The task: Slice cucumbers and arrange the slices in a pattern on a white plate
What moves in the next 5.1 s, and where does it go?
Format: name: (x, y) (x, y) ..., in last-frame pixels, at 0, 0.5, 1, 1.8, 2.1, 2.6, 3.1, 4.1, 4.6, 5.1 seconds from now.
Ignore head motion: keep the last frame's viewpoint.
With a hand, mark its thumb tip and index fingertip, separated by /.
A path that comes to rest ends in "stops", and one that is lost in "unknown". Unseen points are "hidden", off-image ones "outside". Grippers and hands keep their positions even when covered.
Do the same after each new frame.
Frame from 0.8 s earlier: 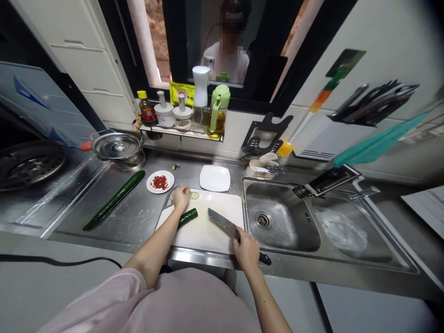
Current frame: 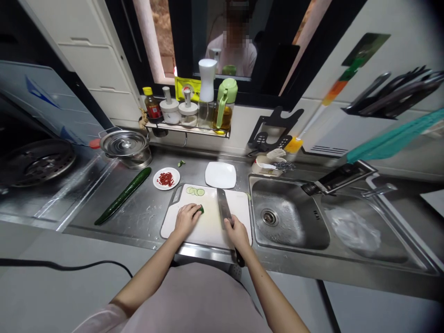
kitchen knife with black handle: (228, 220) (220, 221) (212, 219) (210, 221) (210, 221) (210, 222) (210, 222) (210, 223) (212, 222) (229, 222)
right hand: (227, 219)/(226, 219) (222, 222)/(221, 224) (215, 225)/(215, 226) (212, 226)/(212, 227) (212, 227)/(211, 228) (213, 228)/(212, 229) (214, 229)/(212, 229) (214, 234)/(211, 232) (217, 229)/(214, 229) (232, 225)/(231, 217)

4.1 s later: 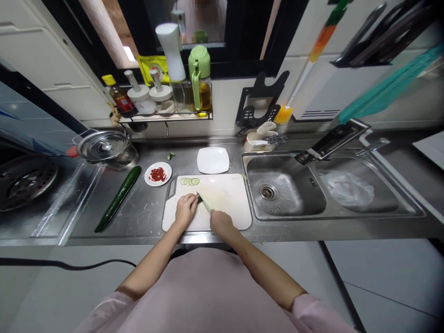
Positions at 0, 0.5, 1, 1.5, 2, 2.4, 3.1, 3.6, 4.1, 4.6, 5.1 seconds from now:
kitchen knife with black handle: (209, 210) (210, 208) (227, 205) (238, 207) (243, 204) (242, 204) (240, 202) (243, 200) (224, 206) (218, 209) (214, 208)
thin cucumber slice: hidden hidden (207, 194) (212, 199) (199, 184) stops
left hand: (197, 200)/(199, 197) (197, 200)/(199, 198) (195, 195)/(196, 190) (210, 198)/(210, 196) (198, 184)/(200, 182) (199, 179)/(199, 176) (186, 175)/(187, 174) (172, 191)/(172, 186) (197, 205)/(197, 196) (191, 197)/(192, 192) (194, 200)/(196, 195)
right hand: (215, 220)/(211, 217) (216, 214)/(214, 215) (230, 208)/(228, 201) (239, 211)/(236, 199) (246, 211)/(246, 199) (246, 212)/(245, 201) (244, 208)/(242, 198) (242, 198)/(240, 200) (224, 206)/(222, 206) (220, 211)/(219, 213) (217, 213)/(217, 211)

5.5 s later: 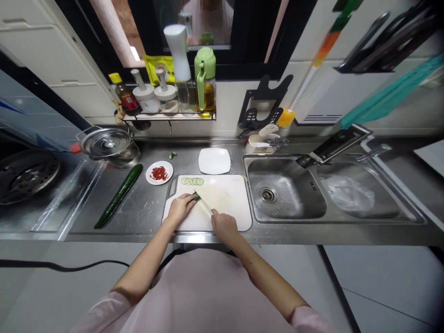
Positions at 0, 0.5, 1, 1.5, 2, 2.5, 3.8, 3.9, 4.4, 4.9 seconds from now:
kitchen knife with black handle: (210, 209) (208, 209) (207, 208) (206, 207) (206, 206) (206, 206) (207, 204) (207, 204) (210, 206) (220, 202)
right hand: (214, 216)/(213, 215) (215, 219)/(212, 217) (215, 220)/(210, 217) (213, 219)/(209, 215) (213, 218)/(209, 215) (213, 218)/(209, 215) (212, 215)/(208, 212) (213, 214)/(209, 211) (215, 211)/(214, 210) (224, 207)/(223, 203)

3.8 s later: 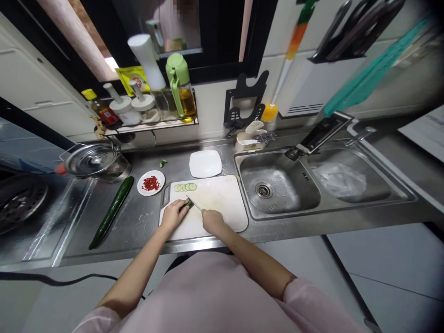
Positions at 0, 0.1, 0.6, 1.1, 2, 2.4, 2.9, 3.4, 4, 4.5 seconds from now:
kitchen knife with black handle: (201, 209) (200, 209) (204, 210) (214, 205) (222, 204) (231, 212) (236, 212) (237, 209) (225, 210) (217, 211)
cut cucumber piece: (180, 210) (181, 210) (181, 214) (179, 215) (175, 211) (175, 218) stops
thin cucumber slice: hidden hidden hidden hidden (200, 190) (206, 202) (199, 190) (196, 187) stops
left hand: (187, 206)/(189, 202) (188, 207)/(190, 202) (190, 210)/(190, 203) (188, 215)/(189, 203) (187, 190)/(188, 185) (204, 202)/(206, 199) (195, 189)/(198, 188) (194, 185)/(195, 184) (186, 202)/(187, 199) (189, 209)/(190, 204)
right hand: (207, 219)/(203, 217) (208, 218)/(204, 216) (209, 215)/(208, 214) (217, 210)/(217, 206) (223, 210)/(223, 197) (231, 219)/(229, 205) (237, 218)/(238, 206) (237, 216)/(238, 205) (229, 212)/(228, 211) (220, 215)/(220, 216)

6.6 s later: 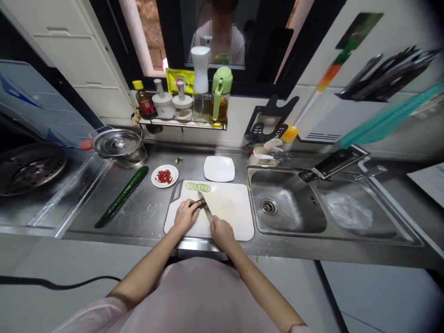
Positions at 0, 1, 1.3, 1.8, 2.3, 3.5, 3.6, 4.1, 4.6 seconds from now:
kitchen knife with black handle: (211, 217) (210, 218) (209, 218) (210, 219) (209, 216) (239, 222) (240, 221) (246, 220) (245, 218)
thin cucumber slice: hidden hidden hidden hidden hidden (217, 207) (216, 203) (211, 189) (211, 189)
left hand: (198, 209)/(201, 203) (199, 209)/(201, 203) (198, 209)/(201, 203) (199, 209)/(201, 203) (198, 209)/(201, 203) (215, 204)/(215, 204) (213, 199)/(214, 199) (208, 187)/(210, 187) (208, 186)/(210, 188)
right hand: (213, 222)/(213, 222) (216, 226)/(213, 226) (216, 226)/(213, 226) (215, 226)/(212, 226) (214, 223)/(212, 223) (241, 228)/(241, 215) (242, 228)/(242, 215) (250, 227)/(249, 216) (250, 226)/(248, 215)

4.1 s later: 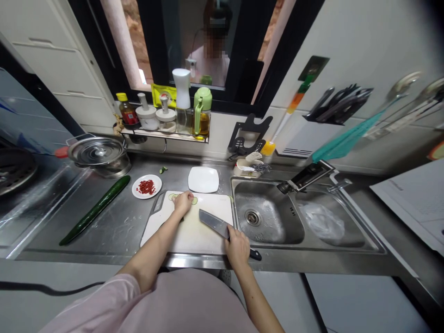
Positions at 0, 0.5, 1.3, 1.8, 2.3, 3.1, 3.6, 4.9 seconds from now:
kitchen knife with black handle: (226, 231) (226, 230) (217, 229) (206, 228) (199, 231) (191, 228) stops
cut cucumber piece: (173, 223) (173, 223) (160, 226) (165, 227) (166, 225) (170, 217) (175, 214) (178, 211)
left hand: (190, 197)/(193, 198) (190, 197)/(192, 198) (180, 217)/(180, 213) (176, 222)/(178, 212) (173, 220)/(180, 214) stops
right hand: (229, 239)/(229, 227) (229, 238)/(229, 226) (219, 233)/(219, 226) (208, 232)/(208, 232) (205, 236)/(203, 236) (199, 238)/(194, 236) (196, 236)/(192, 234) (195, 233)/(191, 232)

